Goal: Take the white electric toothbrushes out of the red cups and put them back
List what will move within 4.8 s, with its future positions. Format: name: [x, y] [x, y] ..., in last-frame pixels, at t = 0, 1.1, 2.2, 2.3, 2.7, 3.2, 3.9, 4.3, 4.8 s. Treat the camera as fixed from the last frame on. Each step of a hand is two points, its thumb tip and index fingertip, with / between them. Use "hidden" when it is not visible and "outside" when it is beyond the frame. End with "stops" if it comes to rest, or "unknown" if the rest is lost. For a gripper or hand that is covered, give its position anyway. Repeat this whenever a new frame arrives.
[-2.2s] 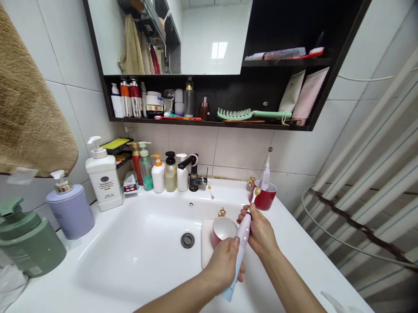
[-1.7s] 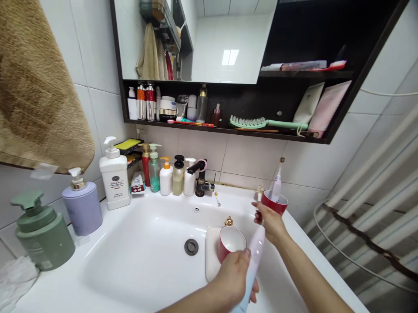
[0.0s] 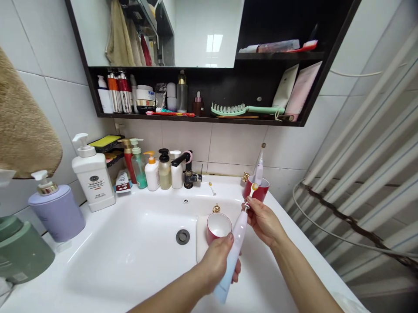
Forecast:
plain white and blue electric toothbrush: [233, 254] [232, 251] [227, 214] [225, 214] [239, 174] [236, 171] stops
red cup with gold ornament: [218, 229] [218, 229] [220, 233] [220, 232] [231, 195] [233, 188] stops
toothbrush head with yellow bristles: [252, 192] [245, 190] [234, 180] [229, 181] [244, 150] [239, 147] [233, 148] stops
left hand: [228, 229]/[239, 253] [230, 230]/[236, 249] [218, 246]/[222, 239] [219, 244]/[223, 239] [235, 197]/[235, 195] [235, 187]/[234, 180] [247, 179]/[227, 152] [279, 206]/[235, 146] [253, 189]/[246, 175]
right hand: [247, 197]/[247, 204] [239, 199]/[236, 208] [225, 212]/[224, 207] [223, 214]/[221, 209] [237, 177]/[235, 178] [235, 170]/[235, 168] [254, 178]/[262, 153] [290, 199]/[298, 151] [276, 193]/[269, 177]

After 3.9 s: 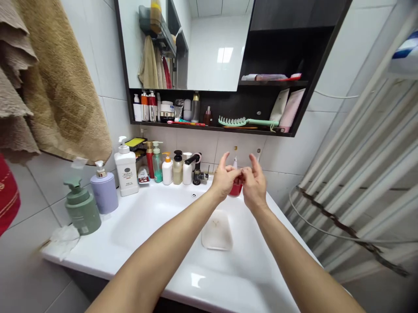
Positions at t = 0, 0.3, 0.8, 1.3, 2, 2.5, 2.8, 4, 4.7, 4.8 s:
Hello Kitty electric toothbrush: [255, 170] [255, 170] [255, 170] [255, 170] [256, 192] [219, 199] [220, 197] [223, 219] stops
red cup with gold ornament: [252, 186] [252, 186] hidden hidden [250, 209] [217, 221] [217, 220] [216, 211] stops
toothbrush head with yellow bristles: [258, 154] [258, 154] [258, 154] [258, 154] [269, 168] [225, 177] [225, 176] [234, 180] stops
left hand: [240, 171]/[228, 153] [250, 180]/[231, 149] [240, 174]/[238, 167] [216, 186]/[226, 205] [212, 207]/[213, 214] [222, 203]/[221, 192] [221, 200]/[221, 194] [222, 200]/[231, 217] stops
right hand: [243, 170]/[251, 155] [257, 177]/[268, 153] [253, 177]/[251, 168] unknown

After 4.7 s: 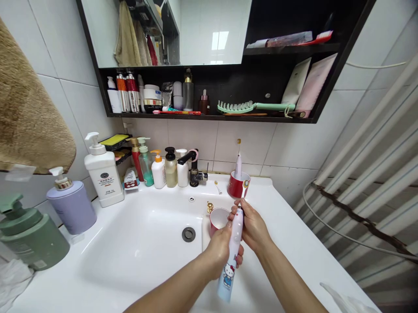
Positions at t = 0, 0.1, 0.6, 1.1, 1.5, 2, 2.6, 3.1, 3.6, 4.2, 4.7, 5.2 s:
Hello Kitty electric toothbrush: [232, 252] [232, 252] [219, 259] [207, 236] [207, 234] [226, 261] [230, 260] [226, 259] [225, 258] [221, 258] [218, 220] [221, 211]
red cup with gold ornament: [219, 223] [219, 223] [219, 223] [219, 223] [219, 223] [219, 223] [219, 223] [219, 223] [219, 223] [219, 223] [219, 223] [221, 232]
toothbrush head with yellow bristles: [217, 186] [217, 186] [217, 186] [217, 186] [217, 186] [246, 199] [243, 196] [242, 194] [239, 194] [238, 193] [232, 170] [224, 179]
toothbrush head with yellow bristles: [245, 190] [244, 190] [240, 190] [213, 183] [211, 187] stops
left hand: [229, 217]/[240, 237] [229, 217]/[240, 236] [218, 220]/[228, 241] [206, 214]/[223, 229] [208, 213]/[222, 227] [224, 226]/[239, 250] [223, 224]/[239, 249] [220, 222]/[237, 247] [220, 223]/[236, 244] [221, 221]/[236, 242] [211, 211]/[221, 218] [220, 238]/[222, 233]
right hand: [241, 200]/[238, 204] [240, 199]/[237, 203] [237, 197]/[234, 198] [212, 189]/[212, 191] [217, 190]/[215, 189] [241, 202]/[241, 206] [240, 201]/[240, 211] [237, 203]/[237, 213] [234, 205]/[236, 216] [232, 203]/[233, 214] [222, 208]/[220, 204] [220, 209]/[219, 207]

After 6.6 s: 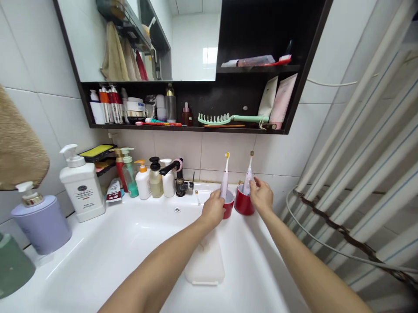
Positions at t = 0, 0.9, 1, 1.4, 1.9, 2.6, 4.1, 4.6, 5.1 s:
plain white and blue electric toothbrush: [224, 187] [178, 251] [174, 252] [186, 259] [187, 268] [185, 269] [163, 249] [177, 269] [178, 270]
red cup with gold ornament: [225, 204] [196, 241] stops
toothbrush head with yellow bristles: [227, 162] [205, 187] [197, 186] [216, 200] [215, 202] [220, 202] [191, 197] stops
toothbrush head with yellow bristles: [197, 197] [197, 197] [197, 197] [197, 197] [197, 197] [197, 197] [197, 197] [233, 204] [229, 201]
left hand: [223, 209]/[225, 204] [190, 227]/[202, 236] [192, 228]/[207, 245] [203, 240]/[212, 258] [203, 243]/[216, 266] [206, 244]/[214, 262] [192, 229]/[203, 243] [203, 241]/[211, 260] [201, 239]/[213, 261]
right hand: [249, 182]/[250, 179] [206, 214]/[201, 211] [203, 217]/[198, 214] [218, 208]/[216, 211] [218, 209]/[216, 214] [220, 209]/[218, 213] unknown

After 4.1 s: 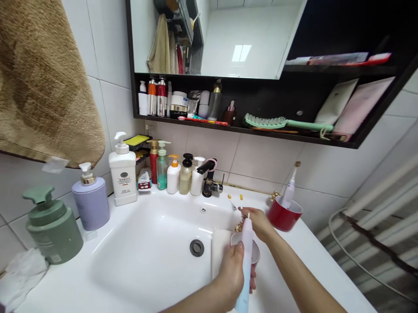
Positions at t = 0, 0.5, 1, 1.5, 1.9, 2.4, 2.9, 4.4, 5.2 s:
plain white and blue electric toothbrush: [246, 263] [259, 283] [258, 284] [258, 283] [255, 274] [234, 240] [225, 253] [246, 236] [260, 184]
red cup with gold ornament: [247, 250] [247, 250] [247, 250] [247, 250] [247, 250] [247, 250] [247, 250] [247, 264] [258, 204]
toothbrush head with yellow bristles: [232, 203] [285, 219] [280, 216] [276, 214] [278, 213] [226, 183] [197, 198] [250, 200] [265, 161]
left hand: [238, 238]/[250, 255] [257, 255]/[263, 278] [254, 253]/[266, 280] [255, 252]/[265, 277] [258, 256]/[260, 275] [229, 220]/[233, 224] [204, 204]/[207, 210] [247, 274]/[249, 265] [260, 204]/[260, 200]

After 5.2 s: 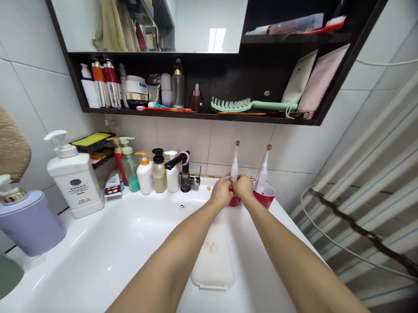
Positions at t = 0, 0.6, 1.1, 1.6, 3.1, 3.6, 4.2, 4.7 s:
Hello Kitty electric toothbrush: [262, 177] [262, 177] [262, 177] [262, 177] [211, 231] [207, 227] [223, 288] [226, 284]
red cup with gold ornament: [263, 197] [263, 197] [263, 197] [263, 197] [214, 252] [212, 250] stops
toothbrush head with yellow bristles: [267, 153] [267, 153] [267, 153] [267, 153] [208, 187] [207, 185] [241, 199] [244, 200]
left hand: [234, 193]/[234, 189] [228, 186]/[217, 162] [233, 184]/[244, 180] [210, 183]/[233, 234] [209, 230]/[209, 213] [200, 244]/[200, 231] [218, 260]/[231, 278] [223, 259]/[233, 280]
right hand: [232, 177]/[234, 178] [242, 186]/[250, 164] [303, 200]/[271, 187] [264, 193]/[253, 232] [219, 262]/[219, 260] [206, 212]/[206, 212] [234, 220]/[226, 221] [240, 219]/[236, 223]

